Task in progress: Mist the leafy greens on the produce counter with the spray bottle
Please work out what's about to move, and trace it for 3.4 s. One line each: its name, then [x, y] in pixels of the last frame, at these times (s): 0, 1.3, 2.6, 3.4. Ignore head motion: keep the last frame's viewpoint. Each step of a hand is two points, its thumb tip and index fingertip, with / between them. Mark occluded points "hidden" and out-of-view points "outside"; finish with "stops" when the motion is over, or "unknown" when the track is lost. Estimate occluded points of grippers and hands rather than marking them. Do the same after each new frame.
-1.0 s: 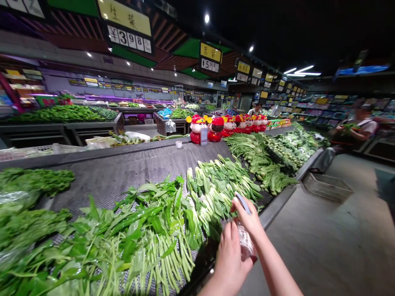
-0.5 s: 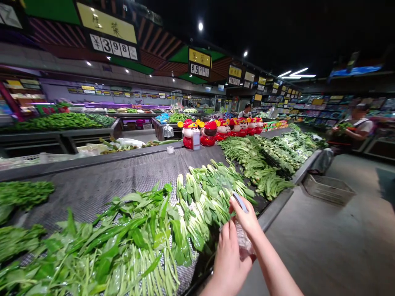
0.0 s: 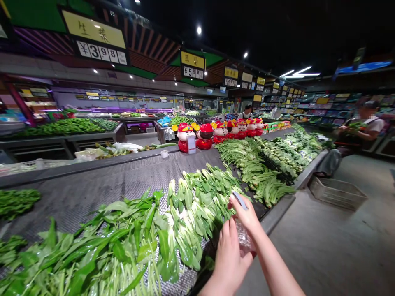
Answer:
clear spray bottle with grey trigger: [243, 229] [267, 239] [257, 259] [236, 246]
left hand: [246, 255]/[233, 218] [274, 264]/[258, 225] [261, 291]/[246, 244] [242, 274]/[226, 231]
right hand: [231, 197]/[230, 205] [256, 204]/[254, 212] [243, 218]/[240, 216] [223, 208]/[223, 218]

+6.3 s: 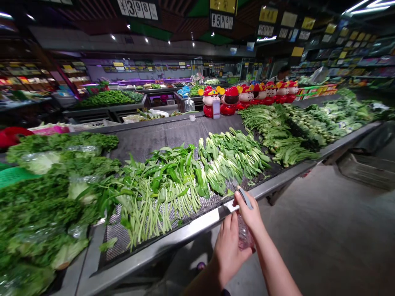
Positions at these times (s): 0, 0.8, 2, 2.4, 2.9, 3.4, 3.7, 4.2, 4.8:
clear spray bottle with grey trigger: [244, 226] [226, 207] [193, 216] [183, 214] [174, 221] [175, 225] [187, 236] [206, 241] [198, 252]
left hand: [250, 249]/[238, 212] [231, 230]/[222, 195] [199, 240]/[192, 203] [187, 238]/[183, 202] [180, 242]/[174, 208] [181, 250]/[174, 213] [191, 262]/[186, 222] [208, 273]/[205, 226] [196, 285]/[199, 237]

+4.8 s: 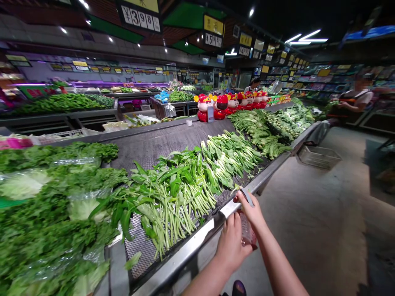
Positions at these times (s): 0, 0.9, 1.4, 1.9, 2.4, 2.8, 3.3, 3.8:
clear spray bottle with grey trigger: [247, 224] [227, 232] [221, 230] [206, 232] [197, 239] [212, 234] [239, 251] [245, 278]
left hand: [253, 249]/[241, 214] [236, 256]/[223, 220] [229, 257]/[216, 219] [215, 253]/[201, 218] [207, 259]/[191, 224] [222, 261]/[204, 222] [252, 285]/[232, 237] outside/[236, 258]
right hand: [239, 193]/[237, 199] [219, 198]/[217, 199] unknown

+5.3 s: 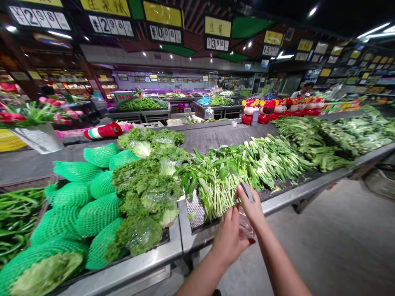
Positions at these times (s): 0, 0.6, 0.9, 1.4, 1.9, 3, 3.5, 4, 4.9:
clear spray bottle with grey trigger: [245, 218] [229, 215] [221, 226] [211, 233] [207, 242] [224, 265] [241, 270] [244, 256] [269, 212]
left hand: [253, 243]/[242, 208] [239, 239]/[226, 202] [229, 251]/[218, 212] [220, 260]/[211, 218] [217, 268]/[205, 226] outside/[221, 251] outside/[240, 257] unknown

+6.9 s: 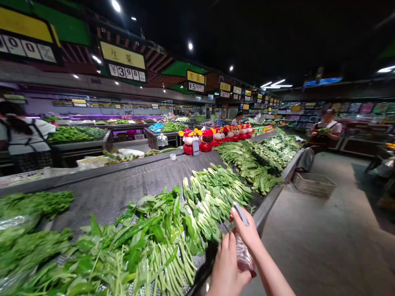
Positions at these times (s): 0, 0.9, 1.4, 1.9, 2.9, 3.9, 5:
clear spray bottle with grey trigger: [243, 246] [237, 228] [259, 208] [274, 201] [289, 220] [277, 205] [264, 209]
left hand: [247, 277]/[234, 234] [240, 251]/[231, 220] [265, 225]/[251, 200] [281, 215]/[265, 194] [303, 239]/[279, 212] [285, 223]/[266, 200] [274, 226]/[254, 202]

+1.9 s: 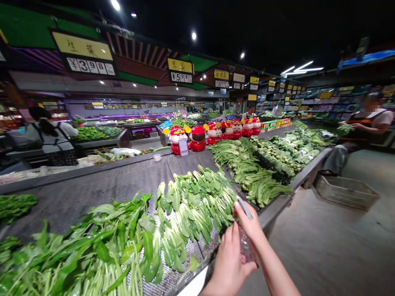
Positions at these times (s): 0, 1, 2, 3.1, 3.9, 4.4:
clear spray bottle with grey trigger: [246, 238] [270, 270] [251, 245] [226, 251] [196, 264] [177, 280]
left hand: [253, 266]/[237, 223] outside/[258, 252] [257, 280]/[239, 231] [235, 284]/[218, 234] outside/[193, 245] outside/[175, 258]
right hand: [235, 203]/[235, 213] [255, 229]/[254, 237] [238, 211]/[236, 214] [215, 214]/[214, 221] [187, 221]/[189, 233] [168, 232]/[171, 245]

